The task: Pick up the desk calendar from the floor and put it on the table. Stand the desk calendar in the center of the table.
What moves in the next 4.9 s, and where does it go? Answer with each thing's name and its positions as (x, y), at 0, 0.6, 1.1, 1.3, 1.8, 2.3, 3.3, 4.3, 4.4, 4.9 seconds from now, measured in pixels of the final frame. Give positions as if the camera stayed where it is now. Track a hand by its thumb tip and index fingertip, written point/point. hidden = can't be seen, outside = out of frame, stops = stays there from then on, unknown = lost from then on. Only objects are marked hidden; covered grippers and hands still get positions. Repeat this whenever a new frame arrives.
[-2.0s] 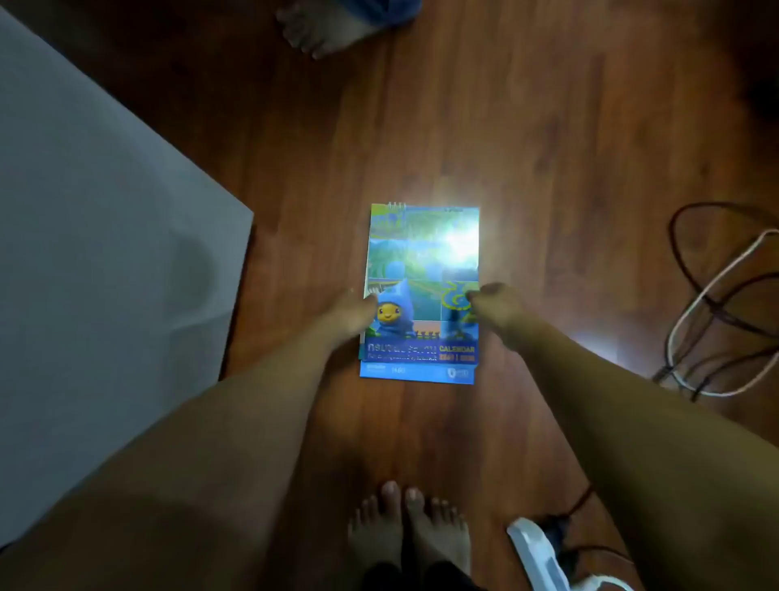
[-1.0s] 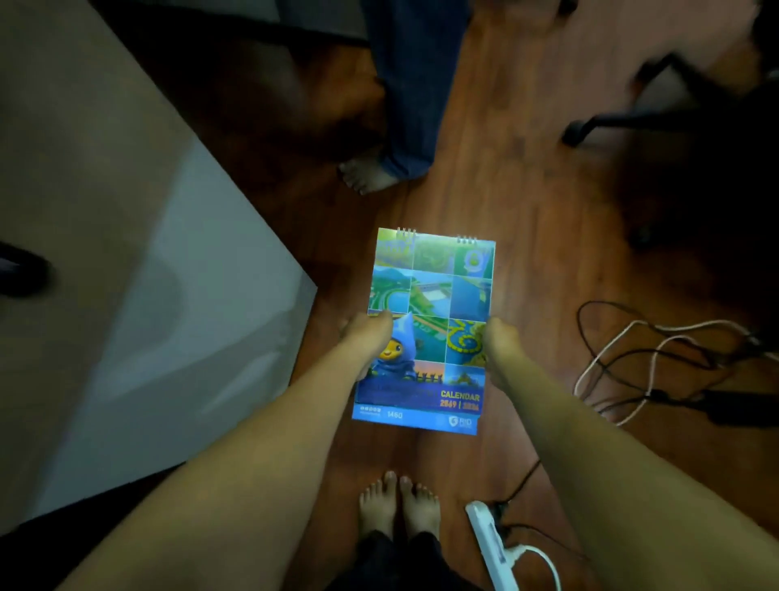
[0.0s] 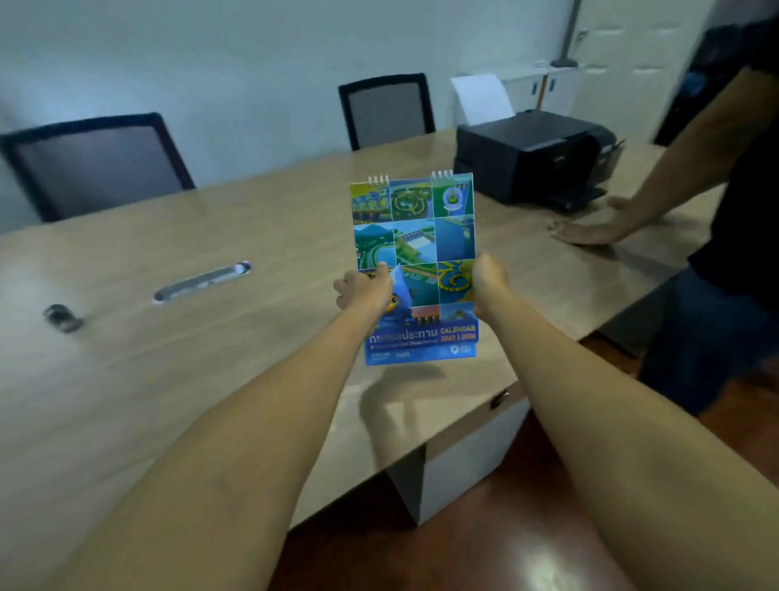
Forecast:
blue spiral-bound desk calendar: (417, 272) (144, 319) (143, 334) (143, 337) (155, 341) (163, 341) (190, 332) (198, 322) stops
left hand: (378, 261)/(349, 277) (95, 341)/(82, 365) (105, 382)/(103, 392) (85, 402)/(91, 397) (81, 389)/(91, 377) (114, 389)/(106, 356) (137, 368)/(137, 339) (141, 343)/(133, 353) (129, 337)/(141, 342) (106, 347)/(148, 337)

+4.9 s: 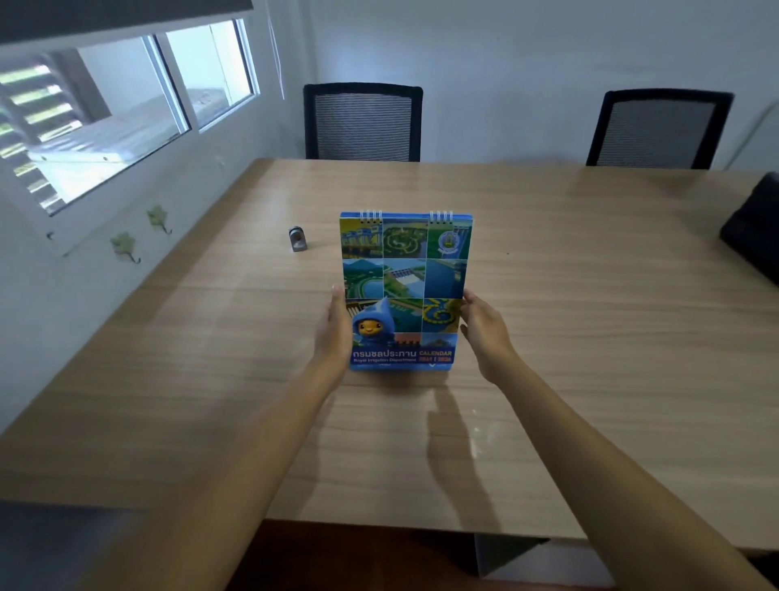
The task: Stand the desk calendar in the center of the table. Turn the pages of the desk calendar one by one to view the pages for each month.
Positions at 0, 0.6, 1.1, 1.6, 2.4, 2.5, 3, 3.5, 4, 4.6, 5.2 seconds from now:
blue spiral-bound desk calendar: (404, 294) (404, 303) (409, 315) (402, 305) (406, 309) (405, 312) (404, 299) (404, 292) (404, 296) (406, 310) (405, 296)
left hand: (336, 287)/(362, 289) (346, 302)/(342, 306) (340, 309)/(342, 310) (312, 290)/(347, 308) (312, 276)/(347, 295) (309, 270)/(346, 295) (292, 165)/(334, 192) (347, 188)/(361, 214) (341, 257)/(374, 259) (325, 206)/(338, 273) (363, 186)/(365, 209)
right hand: (465, 311)/(447, 293) (450, 303)/(461, 308) (465, 299)/(479, 307) (476, 166)/(450, 165) (502, 240)/(450, 274) (517, 244)/(445, 287) (570, 126)/(472, 191) (455, 194)/(457, 191) (497, 253)/(456, 267) (531, 198)/(473, 261) (452, 205)/(465, 186)

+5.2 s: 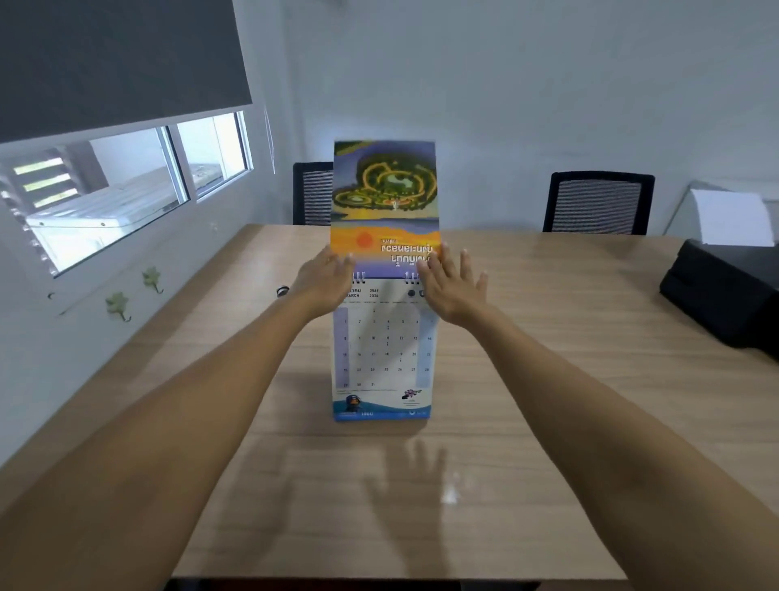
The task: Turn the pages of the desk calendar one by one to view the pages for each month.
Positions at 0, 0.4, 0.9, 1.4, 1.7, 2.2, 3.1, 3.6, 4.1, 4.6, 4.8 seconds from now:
left hand: (348, 253)/(349, 271) (327, 278)/(309, 279) (330, 303)/(354, 317) (285, 239)/(324, 265) (337, 246)/(332, 248) (329, 269)/(324, 282) (279, 242)/(328, 283) (359, 274)/(346, 256) (340, 272)/(321, 277) (320, 282)/(346, 304) (300, 260)/(332, 304)
right hand: (423, 268)/(433, 252) (443, 278)/(453, 280) (453, 298)/(424, 313) (491, 250)/(440, 270) (418, 264)/(430, 246) (437, 281)/(448, 277) (483, 260)/(449, 281) (409, 280)/(422, 253) (429, 280)/(447, 280) (458, 285)/(427, 307) (471, 269)/(436, 320)

